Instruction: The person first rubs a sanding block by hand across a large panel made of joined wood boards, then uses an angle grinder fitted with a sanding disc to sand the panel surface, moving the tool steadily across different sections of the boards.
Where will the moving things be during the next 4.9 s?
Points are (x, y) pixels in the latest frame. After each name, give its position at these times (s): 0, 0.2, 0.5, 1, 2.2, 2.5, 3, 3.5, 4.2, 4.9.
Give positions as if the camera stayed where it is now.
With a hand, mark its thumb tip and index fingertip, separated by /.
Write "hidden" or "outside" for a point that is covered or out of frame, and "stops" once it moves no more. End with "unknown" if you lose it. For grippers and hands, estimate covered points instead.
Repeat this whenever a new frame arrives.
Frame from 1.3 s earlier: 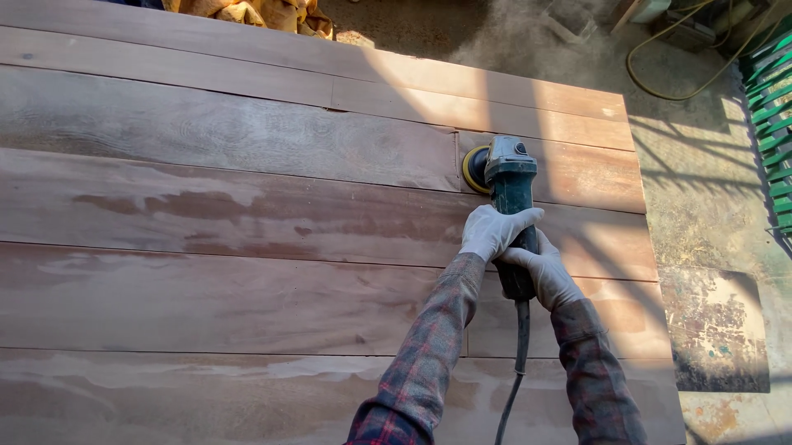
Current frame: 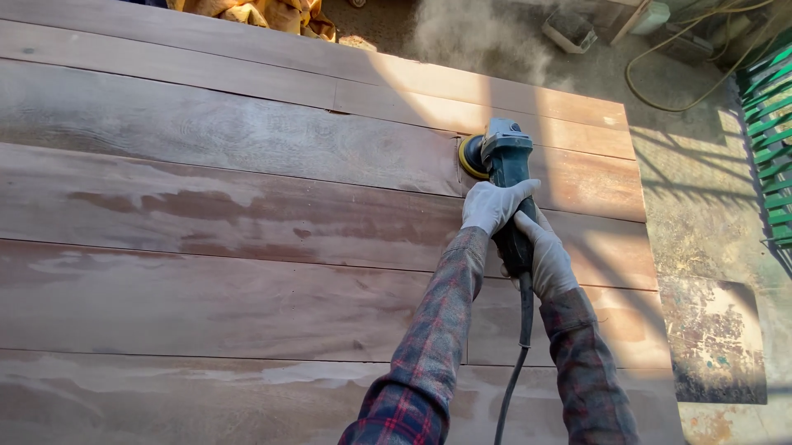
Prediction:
teal angle grinder with sanding disc: (509, 173) (503, 176) (494, 173) (500, 188) (573, 229) (535, 222) (566, 231) (508, 218) (581, 227) (518, 209)
left hand: (533, 182)/(500, 200) (531, 186)/(496, 202) (519, 183)/(492, 202) (524, 196)/(501, 213) (600, 248)/(560, 255) (562, 242)/(531, 246) (594, 250)/(554, 257) (532, 237)/(503, 244) (606, 243)/(562, 250) (546, 223)/(519, 234)
right hand: (519, 213)/(514, 198) (521, 215)/(513, 201) (510, 216)/(511, 198) (518, 230)/(514, 213) (582, 277)/(567, 271) (546, 273)/(537, 260) (572, 280)/(560, 274) (516, 268)/(512, 251) (587, 272)/(572, 268) (533, 257)/(522, 246)

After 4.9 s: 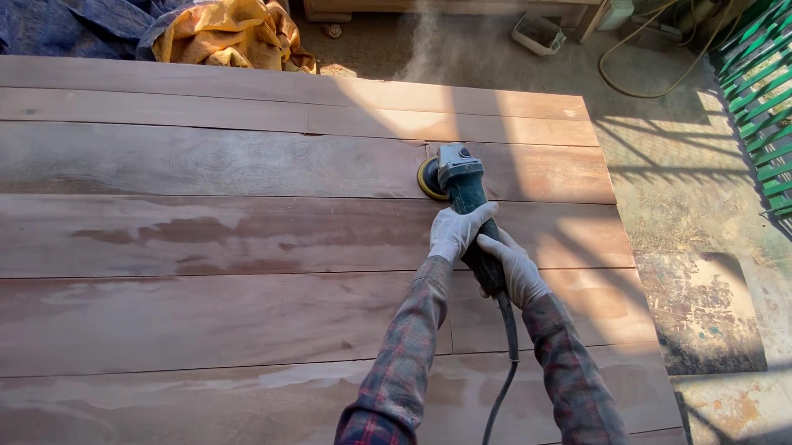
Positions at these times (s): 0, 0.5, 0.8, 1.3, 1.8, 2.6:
teal angle grinder with sanding disc: (467, 195) (451, 192) (396, 192) (329, 191) (436, 192) (460, 148)
left hand: (492, 206)/(473, 220) (476, 206)/(456, 222) (422, 203)/(409, 217) (354, 199)/(349, 215) (464, 205)/(442, 221) (483, 160)/(461, 185)
right hand: (482, 238)/(474, 230) (465, 236)/(458, 232) (413, 236)/(410, 230) (344, 234)/(347, 226) (447, 236)/(443, 236) (468, 188)/(461, 190)

